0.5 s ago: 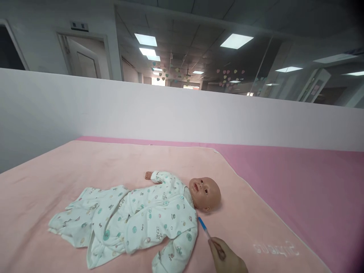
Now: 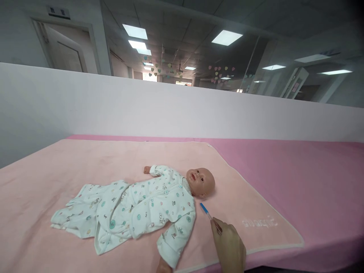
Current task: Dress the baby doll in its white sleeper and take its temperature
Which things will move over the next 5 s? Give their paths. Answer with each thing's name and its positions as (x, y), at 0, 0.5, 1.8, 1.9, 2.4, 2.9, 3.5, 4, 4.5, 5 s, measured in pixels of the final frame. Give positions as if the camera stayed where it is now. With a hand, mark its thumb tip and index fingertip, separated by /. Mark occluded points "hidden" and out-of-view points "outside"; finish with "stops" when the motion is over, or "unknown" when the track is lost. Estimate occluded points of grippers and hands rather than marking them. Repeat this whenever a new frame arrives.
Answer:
white patterned baby sleeper: (134, 211) (130, 208) (133, 206) (133, 206) (133, 206) (132, 206) (134, 206) (134, 206) (131, 206) (132, 203)
right hand: (214, 222)/(212, 222) (188, 193)/(181, 189) (183, 190)/(180, 186) (183, 189)/(180, 187) (183, 190)/(180, 190) (182, 190)/(180, 191) (182, 189)/(179, 188) (182, 189)/(180, 187) (184, 189)/(180, 187) (185, 192)/(179, 189)

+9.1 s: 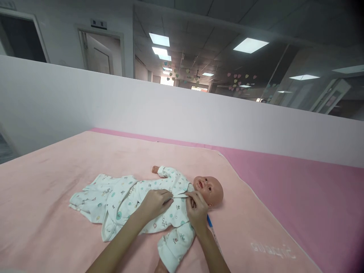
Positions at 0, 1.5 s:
left hand: (171, 198)/(172, 200) (154, 203)/(158, 201)

